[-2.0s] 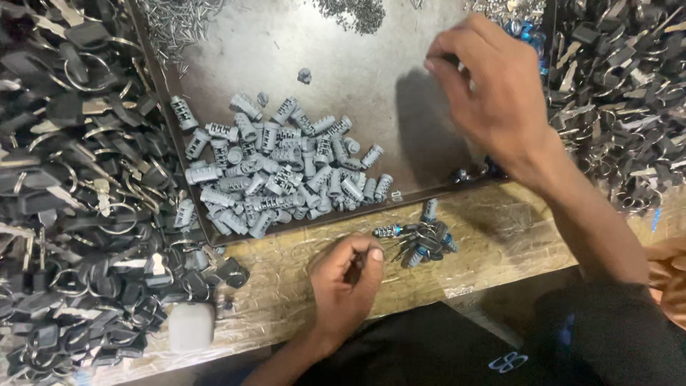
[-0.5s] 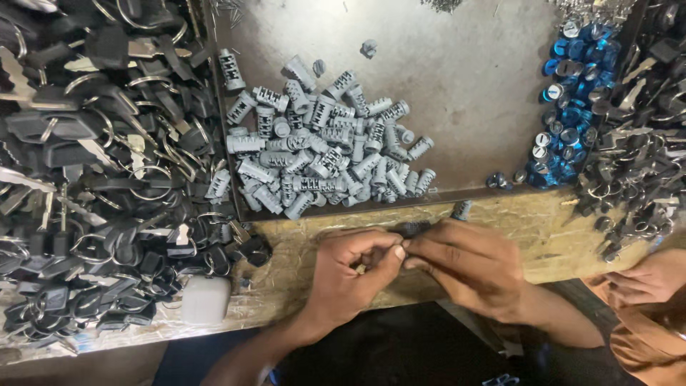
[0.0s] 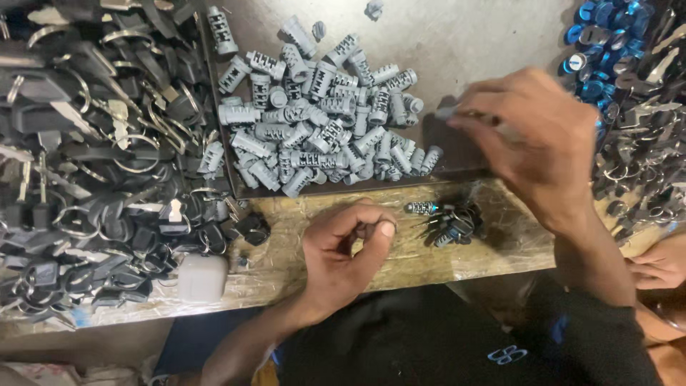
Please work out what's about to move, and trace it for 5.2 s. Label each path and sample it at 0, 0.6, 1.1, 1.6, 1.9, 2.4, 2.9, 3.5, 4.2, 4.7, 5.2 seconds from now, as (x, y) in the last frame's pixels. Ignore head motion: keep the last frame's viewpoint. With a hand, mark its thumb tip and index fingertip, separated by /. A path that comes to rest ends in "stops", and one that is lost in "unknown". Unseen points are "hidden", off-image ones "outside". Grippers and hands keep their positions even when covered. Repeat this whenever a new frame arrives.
gray lock cylinder: (450, 113) (441, 234) (437, 242) (434, 245) (430, 235) (376, 235) (389, 238) (382, 220) (372, 219) (377, 218) (418, 296)
blue slotted lock cap: hidden hidden hidden hidden hidden hidden hidden (505, 118) (492, 84) (506, 94) (419, 284)
blue slotted lock cap: hidden hidden hidden hidden hidden hidden (509, 100) (504, 84) stops
left hand: (389, 224)/(391, 225) (425, 233)/(432, 246) (420, 237)/(420, 242) (422, 240)/(409, 240) (427, 235)/(418, 226) (364, 232)/(368, 222) (377, 239)/(381, 230) (374, 218)/(375, 207) (363, 216)/(367, 204) (370, 216)/(372, 205) (415, 280)/(410, 273)
right hand: (457, 117)/(462, 94) (442, 234)/(449, 220) (430, 238)/(437, 218) (428, 240)/(435, 222) (423, 237)/(433, 217) (498, 171)/(503, 160) (499, 123)/(508, 110) (509, 117)/(513, 105) (505, 102)/(515, 83) (505, 112)/(510, 99) (424, 285)/(434, 274)

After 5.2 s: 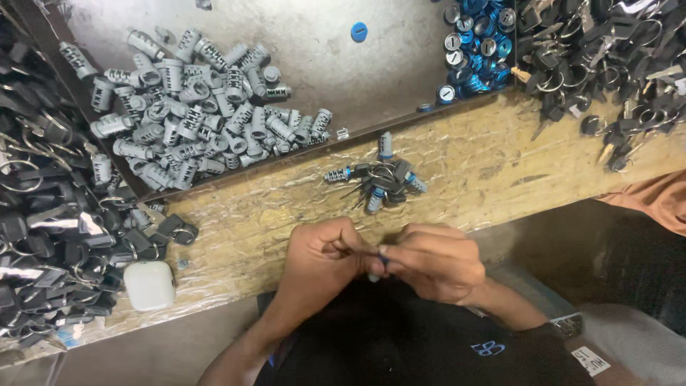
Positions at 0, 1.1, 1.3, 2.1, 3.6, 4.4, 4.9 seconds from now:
bunch of black keys with lock cylinders: (385, 179) (366, 207) (365, 211) (375, 198) (352, 173) stops
gray lock cylinder: (375, 269) (324, 222) (316, 216) (315, 212) hidden hidden hidden
blue slotted lock cap: (383, 258) (328, 219) (322, 214) (321, 209) hidden hidden hidden
left hand: (381, 256)/(374, 250) (329, 221)/(331, 208) (320, 218)/(329, 202) (317, 215)/(320, 203) (306, 159)/(302, 155) (351, 193)/(361, 197) (329, 181)/(328, 181)
right hand: (387, 258)/(389, 244) (421, 232)/(414, 227) (391, 201)/(377, 204) (369, 227)/(354, 197) unknown

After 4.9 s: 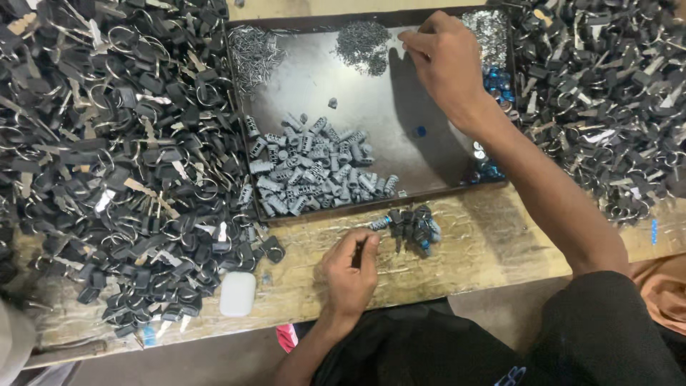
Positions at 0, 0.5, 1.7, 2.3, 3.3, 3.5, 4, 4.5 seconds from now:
left hand: (376, 237)/(374, 238) (384, 250)/(383, 253) (402, 259)/(404, 259) (395, 256)/(392, 256) (380, 256)/(383, 260) (384, 261)/(391, 262) (380, 268)/(386, 264) (385, 272)/(390, 271)
right hand: (404, 43)/(395, 32) (400, 48)/(395, 41) (422, 259)/(414, 260) (410, 250)/(408, 244) (414, 203)/(420, 196) (399, 267)/(409, 257) (396, 271)/(407, 267) (393, 275)/(407, 271)

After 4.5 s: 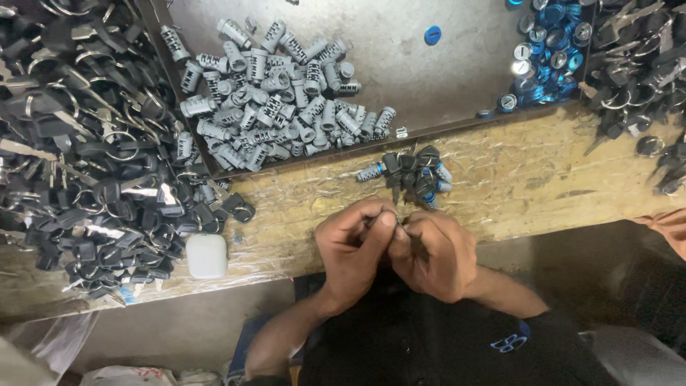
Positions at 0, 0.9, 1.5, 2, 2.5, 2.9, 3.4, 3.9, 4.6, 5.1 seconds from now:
gray lock cylinder: (385, 120) (385, 120) (425, 100) (420, 212) (405, 205) (409, 208) (406, 211) (397, 214) (369, 203) (419, 231)
blue slotted lock cap: (432, 35) (432, 35) (432, 35) (432, 35) (432, 35) (432, 35) (432, 35) (432, 35) (432, 35) (429, 227)
left hand: (386, 217)/(392, 216) (390, 216)/(394, 214) (384, 202)/(393, 211) (398, 210)/(406, 221) (384, 199)/(382, 205) (388, 205)/(384, 210) (388, 206)/(382, 211) (387, 218)/(381, 208) (369, 206)/(367, 201) (410, 230)/(408, 226)
right hand: (394, 223)/(411, 219) (416, 220)/(404, 204) (463, 138)/(435, 102) (422, 215)/(425, 194) (402, 209)/(408, 190) (408, 212)/(414, 196) (409, 214)/(411, 200) (400, 231)/(398, 217) (471, 66)/(456, 32) (427, 227)/(434, 215)

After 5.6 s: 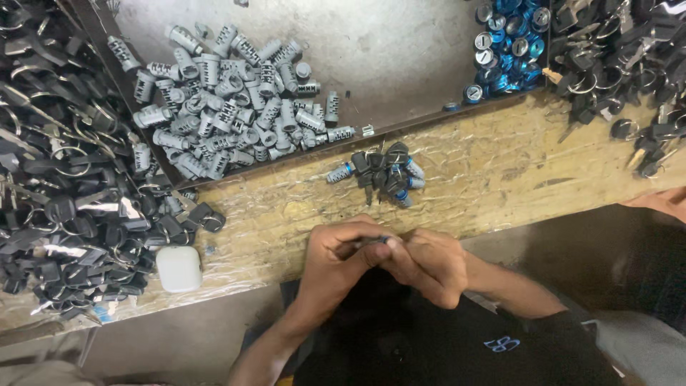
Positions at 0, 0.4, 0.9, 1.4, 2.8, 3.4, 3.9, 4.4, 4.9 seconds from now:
bunch of black keys with lock cylinders: (384, 174) (378, 165) (405, 214) (397, 237) (394, 215) (389, 179) (378, 179) stops
gray lock cylinder: (377, 243) (330, 217) (357, 218) (348, 228) hidden hidden hidden hidden hidden
blue slotted lock cap: (384, 240) (330, 208) (357, 220) (353, 237) hidden hidden hidden hidden hidden
left hand: (384, 243)/(391, 237) (332, 213)/(330, 202) (363, 218)/(367, 203) (351, 227)/(353, 214) (380, 215)/(376, 169) (377, 186)/(362, 152) (351, 188)/(346, 184) (350, 181)/(362, 184) (350, 192)/(352, 187)
right hand: (381, 250)/(387, 243) (378, 188)/(397, 147) (430, 205)/(416, 205) (394, 232)/(391, 220) (427, 174)/(421, 141) (486, 114)/(492, 100) outside (434, 173)/(432, 169) (419, 4)/outside

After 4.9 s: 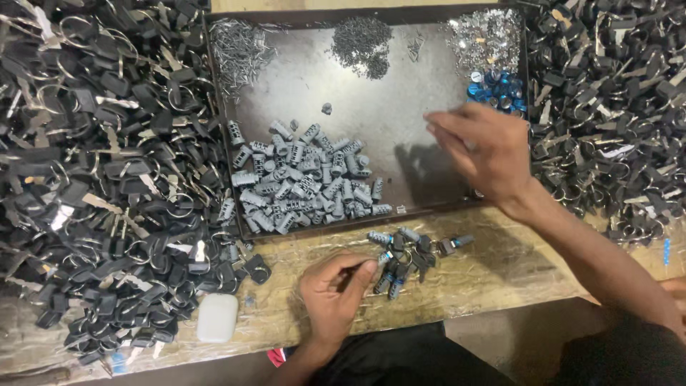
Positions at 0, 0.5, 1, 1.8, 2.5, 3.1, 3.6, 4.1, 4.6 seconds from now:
left hand: (372, 263)/(373, 259) (381, 273)/(379, 270) (385, 269)/(391, 272) (401, 268)/(397, 264) (392, 279)/(389, 280) (378, 261)/(379, 261) (400, 270)/(410, 267) (389, 273)/(394, 267) (369, 270)/(372, 269)
right hand: (436, 133)/(430, 120) (409, 103)/(409, 95) (436, 259)/(429, 255) (415, 263)/(411, 255) (440, 100)/(437, 87) (460, 114)/(460, 117) (416, 276)/(427, 276) (415, 290)/(405, 272) (394, 210)/(381, 190)

